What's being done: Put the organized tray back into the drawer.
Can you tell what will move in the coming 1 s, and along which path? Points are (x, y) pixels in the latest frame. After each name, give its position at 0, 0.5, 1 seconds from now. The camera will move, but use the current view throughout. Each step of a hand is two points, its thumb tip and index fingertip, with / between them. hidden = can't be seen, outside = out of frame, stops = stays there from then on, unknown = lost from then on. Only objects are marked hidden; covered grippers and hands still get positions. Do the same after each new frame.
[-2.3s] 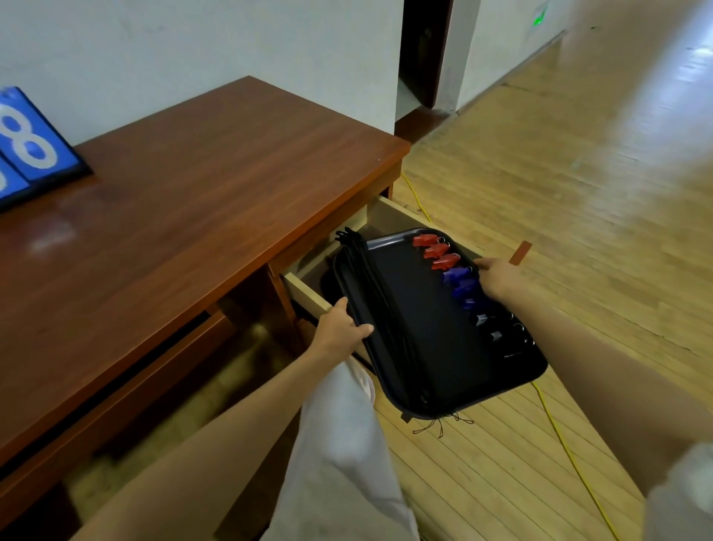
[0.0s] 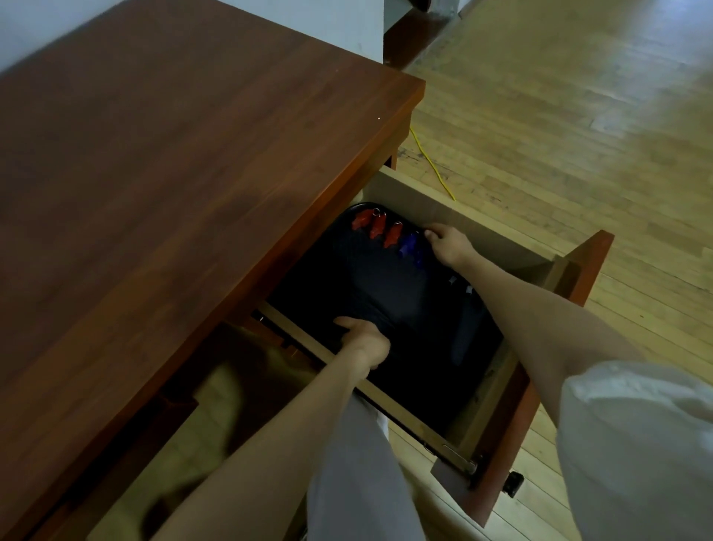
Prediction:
right hand: (429, 231)/(424, 228) (425, 240)/(421, 235) (419, 254)/(420, 229)

